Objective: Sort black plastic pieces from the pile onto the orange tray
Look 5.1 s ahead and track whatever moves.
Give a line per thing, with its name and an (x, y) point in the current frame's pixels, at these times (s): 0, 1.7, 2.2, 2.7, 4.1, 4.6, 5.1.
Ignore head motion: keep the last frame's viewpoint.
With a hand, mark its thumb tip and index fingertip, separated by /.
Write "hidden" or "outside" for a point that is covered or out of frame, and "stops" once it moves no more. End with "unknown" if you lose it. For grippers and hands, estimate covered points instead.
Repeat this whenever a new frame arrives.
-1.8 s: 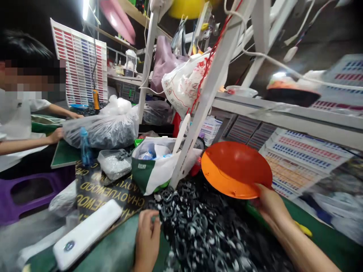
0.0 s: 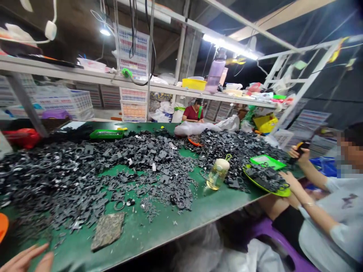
black plastic base plate: hidden (130, 175) (121, 180) (108, 211) hidden hidden (110, 207)

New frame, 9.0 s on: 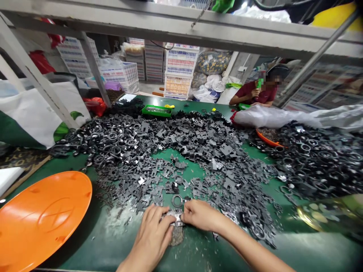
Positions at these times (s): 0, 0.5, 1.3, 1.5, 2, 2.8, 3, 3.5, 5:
black plastic base plate: (176, 219) (168, 227) (171, 231) (171, 226) (165, 227) (170, 244) (172, 241) (172, 239) (173, 234)
black plastic ring piece: (180, 201) (187, 203) (163, 216) (161, 223) (162, 226) (159, 232) (163, 231) stops
left hand: (167, 227)/(175, 222) (165, 232)/(169, 219) (169, 225)/(164, 213) (167, 232)/(165, 216) (169, 233)/(167, 218) (166, 232)/(170, 218) (165, 232)/(167, 228) stops
right hand: (185, 218)/(187, 221) (187, 207)/(184, 201) (175, 222)/(171, 216) (174, 224)/(169, 218) (175, 228)/(171, 228) (163, 229)/(157, 226) (173, 222)/(170, 217) (173, 225)/(176, 227) (170, 216)/(171, 211)

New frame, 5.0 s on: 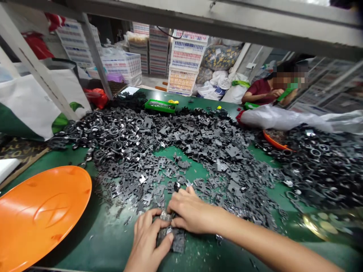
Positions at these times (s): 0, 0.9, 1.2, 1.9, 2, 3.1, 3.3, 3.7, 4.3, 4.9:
black plastic base plate: (176, 240) (187, 237) (180, 269) (177, 250) (173, 248) (63, 202) stops
black plastic ring piece: (165, 233) (176, 217) (172, 218) (177, 227) (177, 228) (67, 216) (45, 214) stops
black plastic cover plate: hidden (174, 240) (182, 265) (177, 247) (173, 246) (63, 200) stops
black plastic ring piece: (176, 186) (176, 186) (176, 186) (176, 186) (176, 186) (187, 199) (198, 202) (208, 212) (185, 223) (178, 229)
black plastic base plate: hidden hidden hidden hidden hidden hidden hidden (177, 203) (172, 226) (174, 236)
right hand: (173, 219)/(173, 214) (181, 252)/(179, 225) (190, 267)/(186, 252) (185, 250)/(179, 232) (182, 253)/(176, 233) (192, 202)/(186, 200) (195, 205)/(193, 201) (203, 215)/(200, 210) (187, 228)/(185, 223) (185, 234)/(181, 226)

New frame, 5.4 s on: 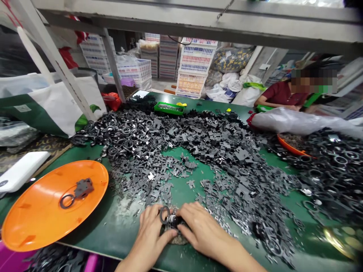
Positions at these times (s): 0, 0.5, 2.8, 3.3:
black plastic ring piece: (168, 217) (169, 216) hidden (172, 224)
black plastic base plate: (176, 226) (174, 225) hidden (181, 236)
right hand: (181, 225)/(178, 222) (184, 225)/(179, 226) (181, 220)/(179, 221) (178, 216)/(183, 224)

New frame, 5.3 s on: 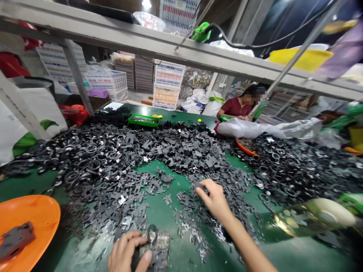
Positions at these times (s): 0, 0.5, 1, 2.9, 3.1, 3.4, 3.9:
black plastic ring piece: hidden hidden (151, 238) outside stops
black plastic base plate: hidden hidden (145, 269) (24, 246) stops
black plastic cover plate: (200, 188) (186, 220) (164, 266) (25, 243) stops
black plastic base plate: hidden hidden hidden hidden hidden (120, 224) (150, 251)

